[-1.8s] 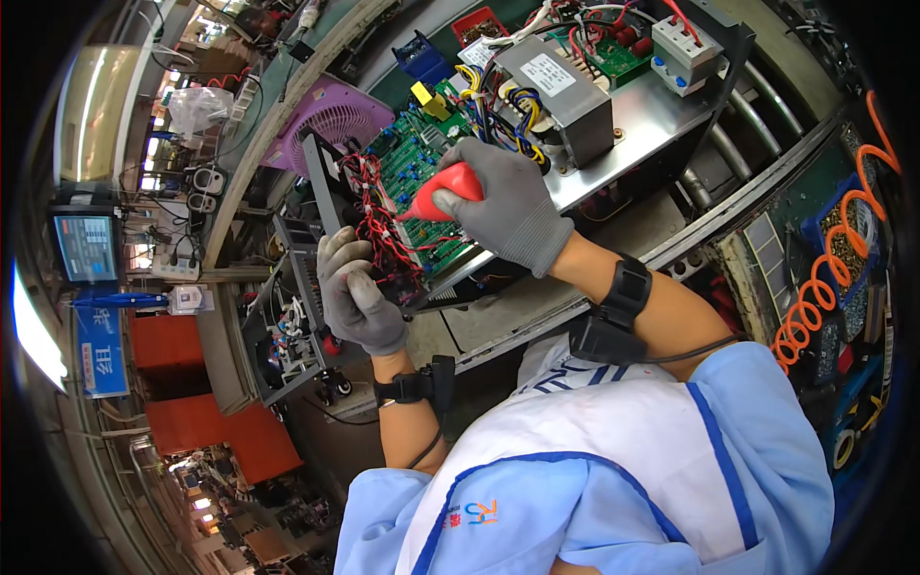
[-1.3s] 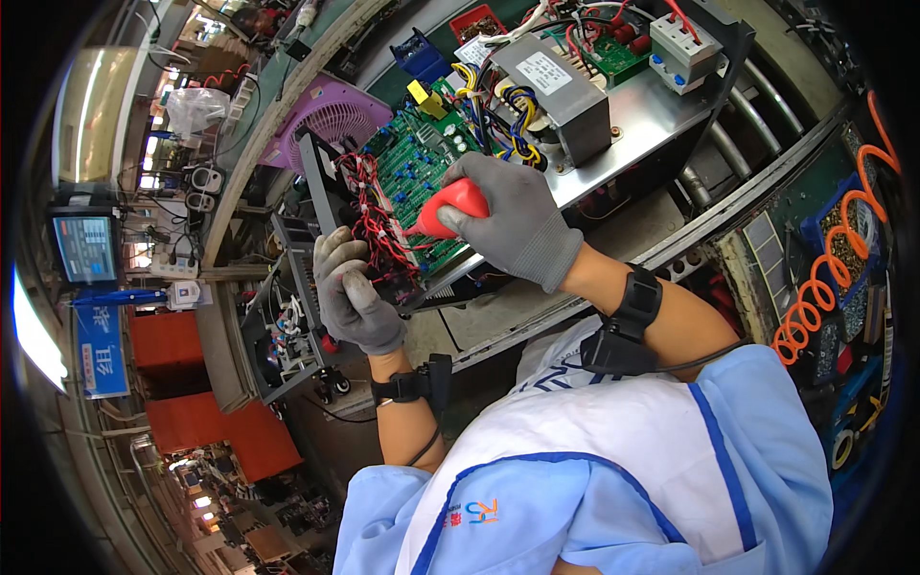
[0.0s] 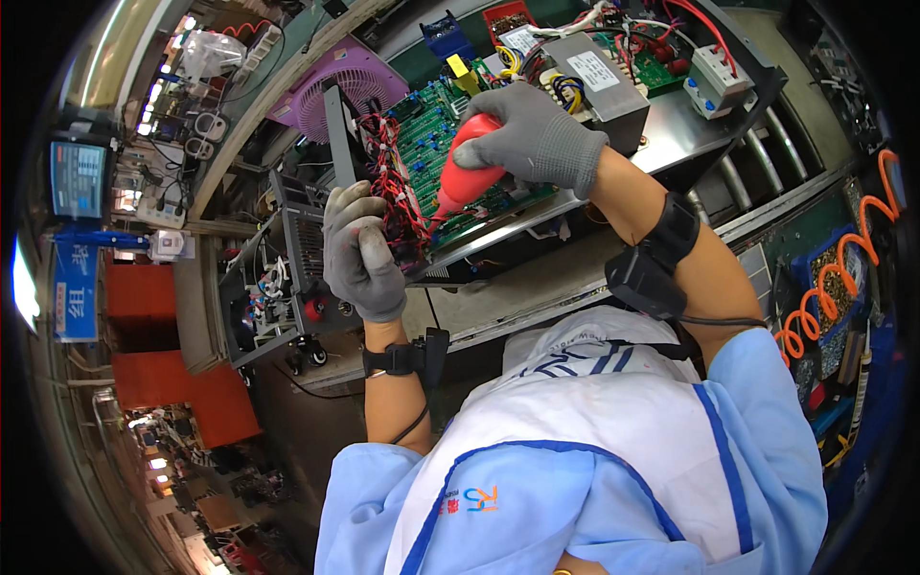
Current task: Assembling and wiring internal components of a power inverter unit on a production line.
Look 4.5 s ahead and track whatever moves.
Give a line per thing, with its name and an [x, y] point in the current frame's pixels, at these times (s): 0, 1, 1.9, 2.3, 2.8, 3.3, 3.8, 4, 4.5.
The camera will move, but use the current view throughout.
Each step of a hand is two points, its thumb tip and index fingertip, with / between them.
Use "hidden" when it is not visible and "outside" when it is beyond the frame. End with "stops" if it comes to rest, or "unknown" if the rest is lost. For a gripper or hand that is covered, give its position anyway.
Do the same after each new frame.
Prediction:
red glue squeeze bottle: [469, 168] [768, 207] [845, 277] [828, 272] [821, 275] stops
open inverter chassis with blue breaker: [553, 141] [553, 137] [495, 130] [519, 133] [564, 120] [584, 102] [560, 113] [554, 121] [577, 117]
left hand: [368, 229]/[378, 222] [365, 237]/[367, 224] [288, 170]/[289, 169] [293, 144]/[296, 159] [329, 123]/[326, 134] [371, 90]/[369, 91] [372, 38]/[378, 36] [375, 34]/[381, 30] [422, 15]/[421, 14]
right hand: [460, 158]/[474, 140] [805, 208]/[766, 193] [848, 296]/[857, 277] [824, 283]/[834, 278] [779, 93]/[755, 74] [760, 53]/[724, 35] [760, 142]/[770, 102] [736, 184]/[767, 143] [757, 199]/[794, 172]

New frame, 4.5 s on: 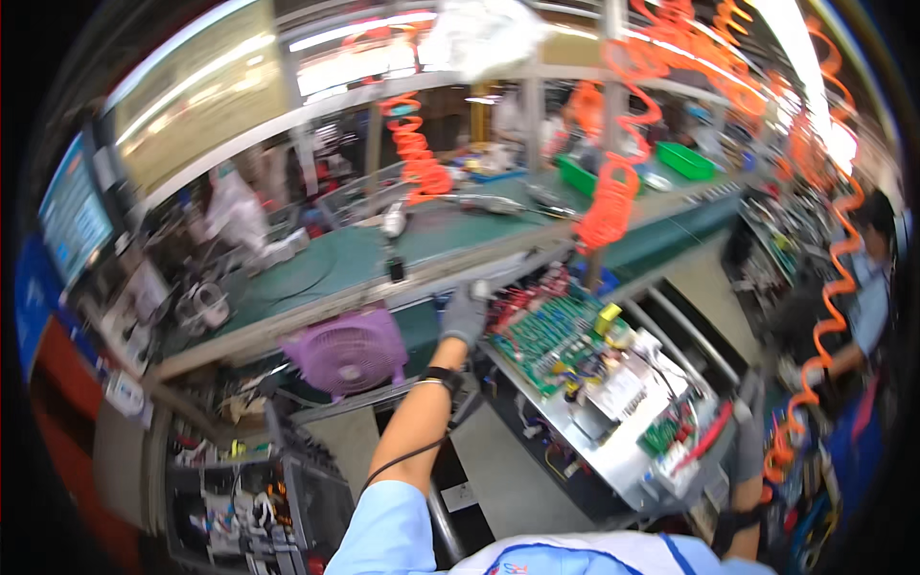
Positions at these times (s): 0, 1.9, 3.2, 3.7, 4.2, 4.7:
open inverter chassis with blue breaker: [597, 395] [652, 409] stops
silver specification label: hidden [706, 455] [710, 461] [714, 454] [719, 443] [710, 477]
left hand: [474, 292]/[467, 288] [692, 483]/[686, 477] [705, 474]/[704, 458] [705, 459]/[697, 455] [715, 452]/[721, 445] [716, 481]/[723, 476]
right hand: [737, 406]/[751, 375] [710, 471]/[715, 467] [721, 472]/[724, 470] [715, 477]/[718, 473] [739, 464]/[743, 459] [732, 470]/[708, 494]

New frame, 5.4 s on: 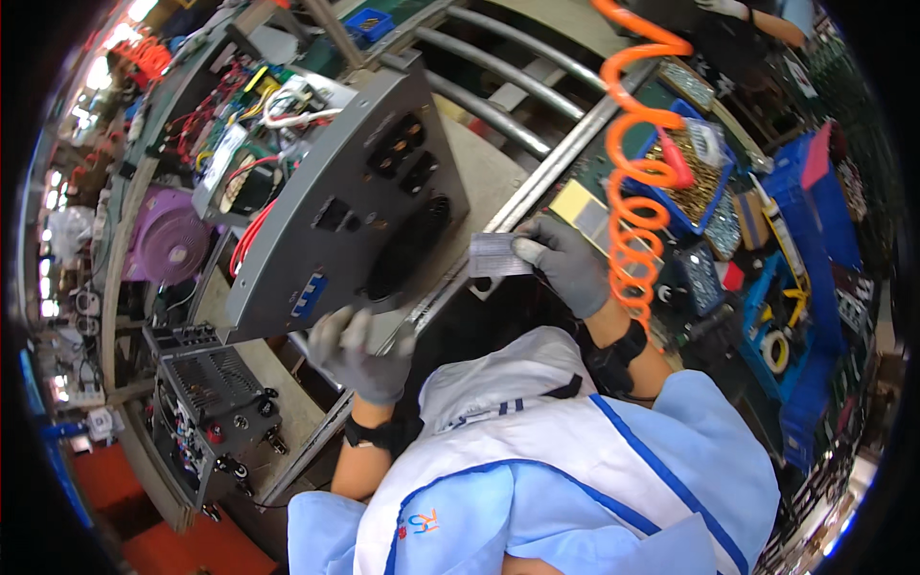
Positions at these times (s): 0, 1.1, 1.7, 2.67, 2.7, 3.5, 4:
open inverter chassis with blue breaker: [323, 187] [333, 214] [335, 210] [332, 215] [335, 213] [342, 190] [326, 186]
silver specification label: [497, 254] [336, 312] [331, 319] [335, 360] stops
left hand: [405, 327]/[362, 320] [347, 289]/[327, 280] [352, 288]/[325, 276] [346, 288]/[321, 273] [347, 287]/[323, 272] [331, 271]/[313, 260] [281, 297]/[266, 279]
right hand: [516, 246]/[512, 241] [352, 262]/[357, 248] [346, 264]/[353, 249] [466, 168]/[460, 148] [480, 148]/[476, 127] [446, 108]/[432, 105] [407, 163]/[408, 157]

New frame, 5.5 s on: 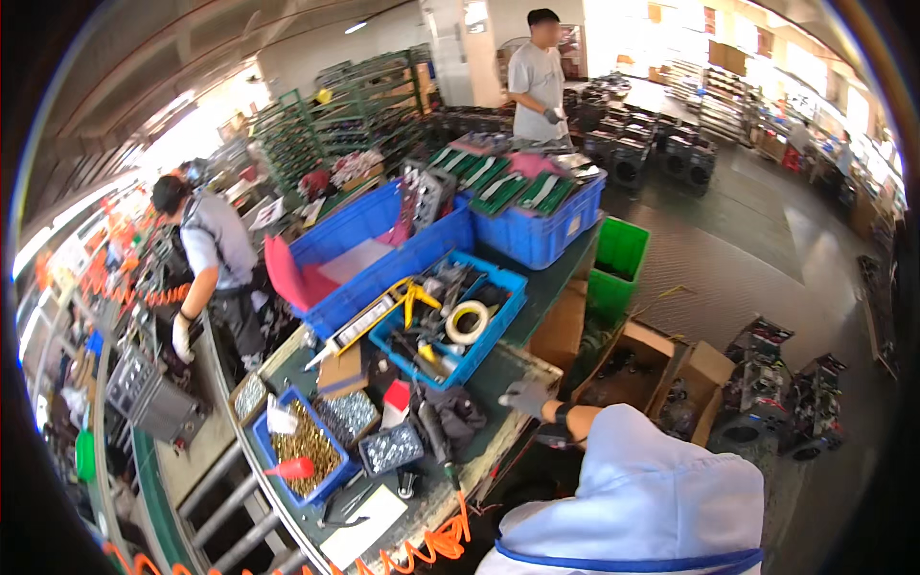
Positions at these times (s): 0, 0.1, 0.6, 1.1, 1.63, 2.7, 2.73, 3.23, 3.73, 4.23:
white sticker strip with yellow clip: hidden hidden hidden hidden [695, 237] [464, 422] [453, 433] [390, 521] [392, 563] outside
small barcode sticker: hidden hidden hidden hidden hidden hidden hidden [382, 504] [385, 545] outside
left hand: [359, 558]/[343, 555] [351, 546]/[335, 543] [344, 533]/[330, 525] [399, 448]/[381, 443] [394, 432]/[380, 426] [445, 447]/[448, 442] [457, 447]/[452, 440] [386, 519]/[382, 509] [385, 559]/[377, 542] outside
right hand: [501, 396]/[508, 393] [497, 403]/[505, 400] [607, 333]/[603, 344] [701, 234]/[694, 239] [701, 237]/[702, 235] [465, 409]/[440, 380] [446, 426]/[420, 398] [396, 496]/[366, 476] [382, 535]/[354, 528] outside

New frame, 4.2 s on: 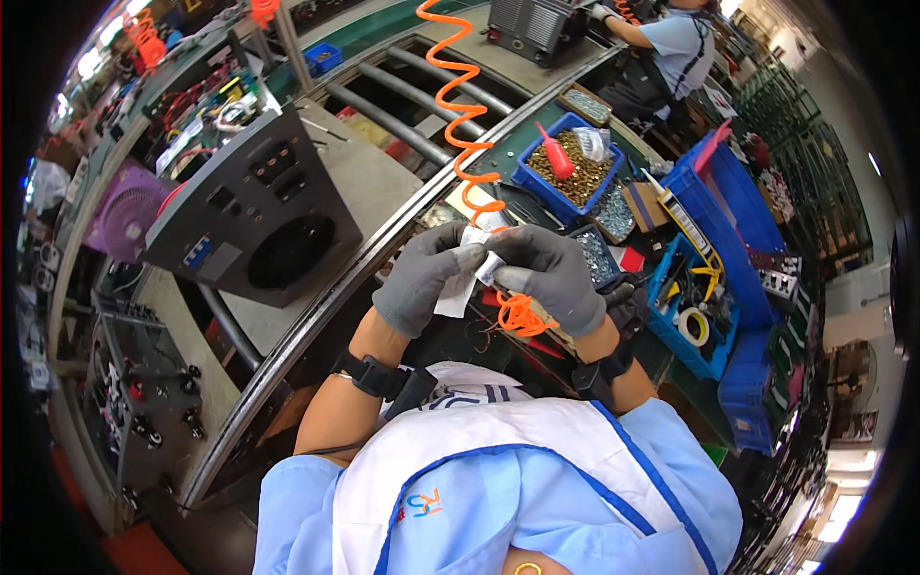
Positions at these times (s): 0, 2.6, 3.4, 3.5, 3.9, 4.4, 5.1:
white sticker strip with yellow clip: [466, 270] [117, 376] [120, 390] [119, 389] [121, 305] [158, 244] [162, 248]
small barcode sticker: [489, 267] [159, 142] [164, 138] [163, 142] [183, 152] [251, 188] [247, 182]
left hand: [476, 245]/[484, 236] [114, 370]/[113, 365] [115, 387]/[115, 384] [114, 383]/[113, 380] [118, 295]/[117, 279] [153, 236]/[154, 208] [156, 240]/[157, 213]
right hand: [504, 275]/[493, 244] [164, 145]/[163, 140] stops

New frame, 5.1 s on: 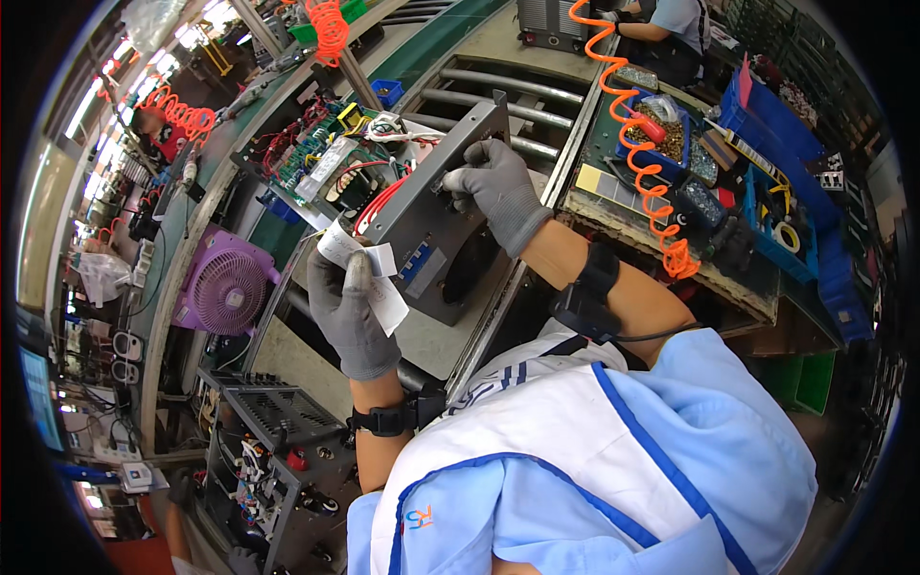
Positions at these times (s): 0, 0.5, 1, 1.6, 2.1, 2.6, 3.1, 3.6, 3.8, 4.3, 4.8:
open inverter chassis with caster wheels: [273, 463] [273, 463] [273, 463] [273, 463] [273, 463] [288, 487] [304, 504] [335, 534] [342, 537] [342, 536] [364, 541]
white sticker strip with yellow clip: [364, 269] [398, 248] [573, 226] hidden hidden hidden hidden hidden hidden hidden hidden
left hand: [357, 259]/[343, 232] [428, 264]/[408, 250] [570, 218]/[572, 212] [487, 302]/[497, 296] [367, 526]/[356, 517] [323, 446]/[326, 453] [381, 492]/[382, 500] [443, 553]/[443, 560] [454, 550]/[453, 554] [466, 529]/[470, 535] [571, 486]/[574, 472]
right hand: [448, 179]/[464, 160] [509, 176]/[508, 176] [583, 198]/[573, 198] [611, 215]/[610, 214] [305, 359]/[310, 371] [209, 366]/[224, 380] [262, 390]/[263, 399] [308, 425]/[294, 415] [310, 428]/[295, 416] [316, 457]/[309, 464] [396, 498]/[388, 500]

